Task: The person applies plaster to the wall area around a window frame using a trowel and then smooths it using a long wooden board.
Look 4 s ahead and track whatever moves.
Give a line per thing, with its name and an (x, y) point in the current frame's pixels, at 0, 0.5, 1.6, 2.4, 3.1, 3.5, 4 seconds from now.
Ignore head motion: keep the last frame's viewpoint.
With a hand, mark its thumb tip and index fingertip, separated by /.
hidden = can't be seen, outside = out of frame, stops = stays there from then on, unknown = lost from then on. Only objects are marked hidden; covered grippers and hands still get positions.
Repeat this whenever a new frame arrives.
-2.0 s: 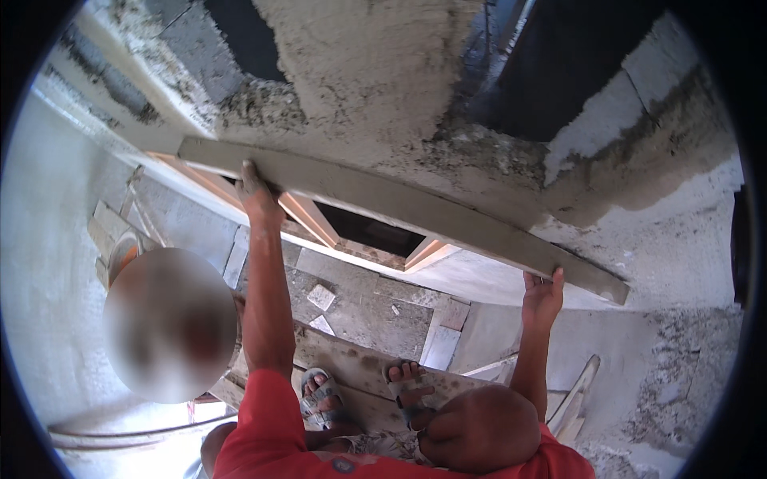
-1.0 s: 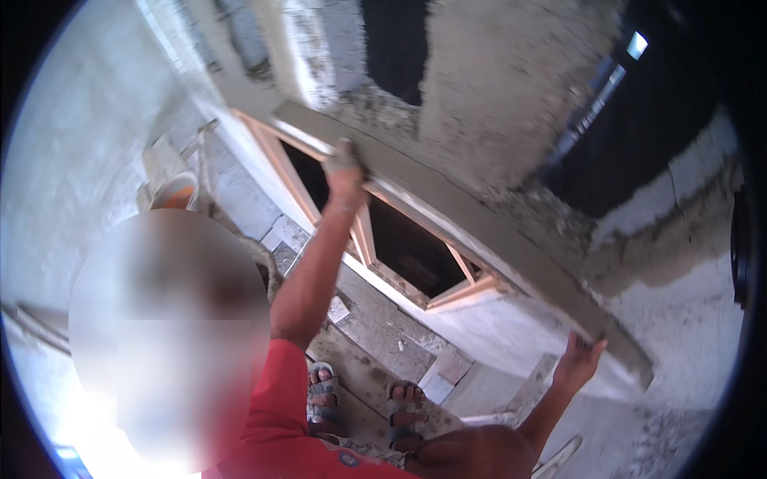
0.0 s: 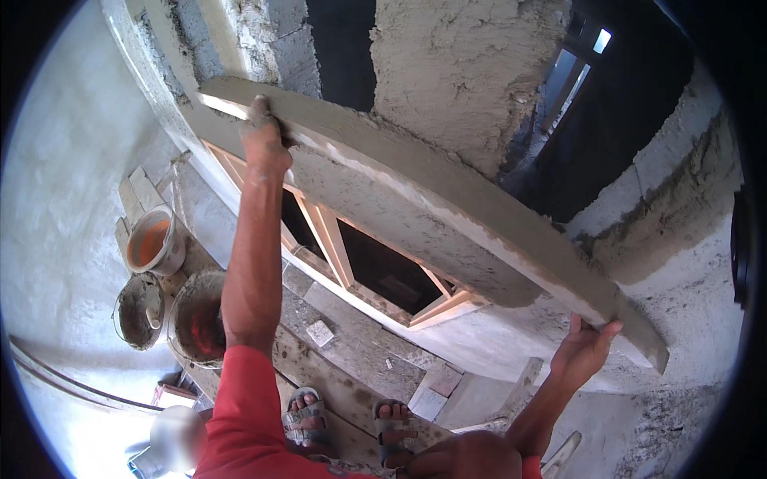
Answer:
long wooden screed board: (449, 192) (457, 198) (557, 81) (414, 292) (424, 266) (433, 225) (456, 261)
left hand: (263, 96)/(275, 97) (282, 111)/(298, 115) outside (317, 235)/(322, 238) (324, 204)/(327, 205) (271, 130)/(286, 133) (251, 167)/(273, 162)
right hand: (619, 327)/(611, 301) (617, 336)/(612, 313) (710, 276)/(694, 249) (538, 363)/(534, 351) (552, 344)/(548, 330) (580, 322)/(577, 306) (630, 372)/(632, 342)

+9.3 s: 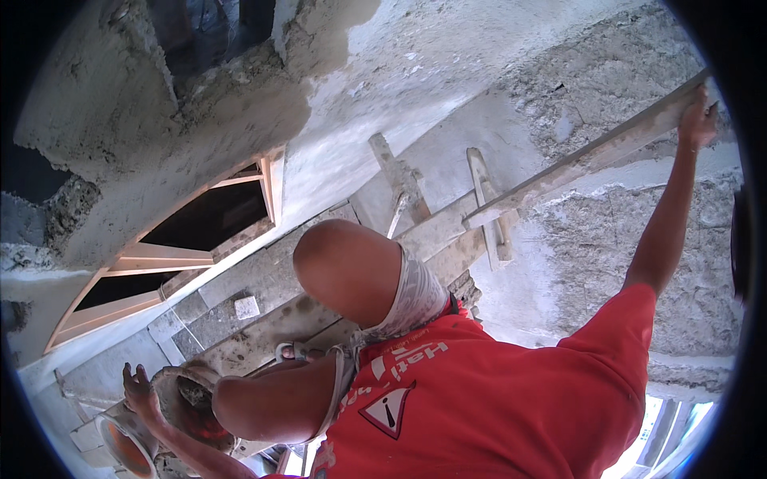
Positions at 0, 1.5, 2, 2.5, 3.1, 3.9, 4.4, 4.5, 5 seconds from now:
orange water bucket: (126, 445) (126, 445) (126, 445) (126, 445) (126, 445) (127, 442) (102, 421) (90, 410) (100, 390)
left hand: (137, 367)/(125, 363) (183, 409)/(156, 407) (188, 385)/(172, 379) outside (246, 439)/(260, 452) stops

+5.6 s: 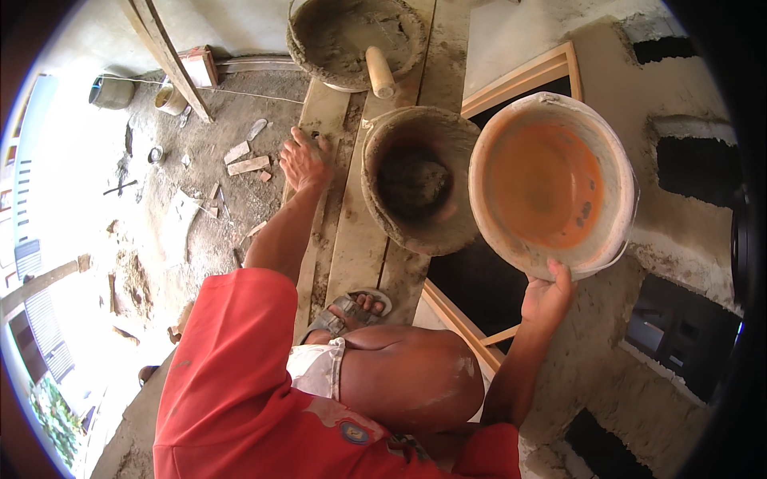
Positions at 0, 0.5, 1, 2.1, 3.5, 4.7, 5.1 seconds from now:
orange water bucket: (551, 186) (539, 178) (541, 184) (535, 168) (478, 5) outside outside
wooden-handled trowel: (376, 62) (376, 62) (376, 62) (376, 62) (376, 62) (385, 45) (404, 29)
right hand: (552, 265)/(566, 239) (546, 259)/(565, 233) (547, 262)/(566, 236) (548, 257)/(567, 228) (497, 37)/(497, 37) (384, 69)/(393, 64) (452, 40)/(440, 20)

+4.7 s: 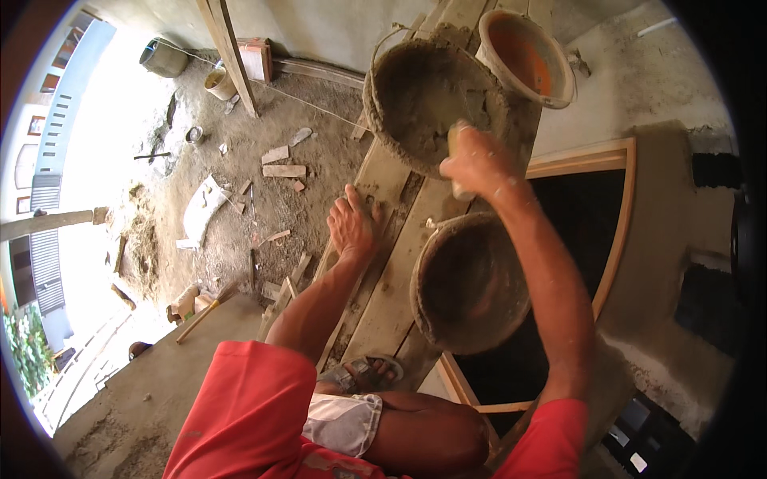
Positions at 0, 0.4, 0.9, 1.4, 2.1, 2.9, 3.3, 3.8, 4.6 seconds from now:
wooden-handled trowel: (459, 129) (485, 123) (477, 122) (460, 135) (430, 134) (441, 134) (447, 134) (526, 231) (500, 302)
right hand: (452, 158)/(462, 151) (533, 154)/(526, 124) (505, 140)/(503, 137) (482, 164)/(481, 134) (452, 175)/(451, 144) unknown

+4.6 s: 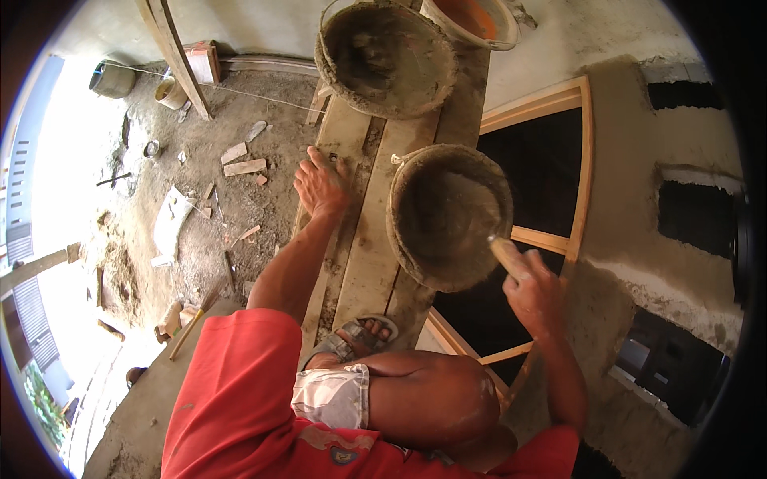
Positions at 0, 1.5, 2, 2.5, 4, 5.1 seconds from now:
wooden-handled trowel: (485, 234) (429, 72) (384, 61) (439, 71) (405, 77) (477, 242)
right hand: (516, 280)/(506, 249) (444, 62)/(449, 67) (413, 72)/(413, 77) (450, 72)/(464, 76) (418, 108)/(421, 94) (497, 283)/(499, 256)

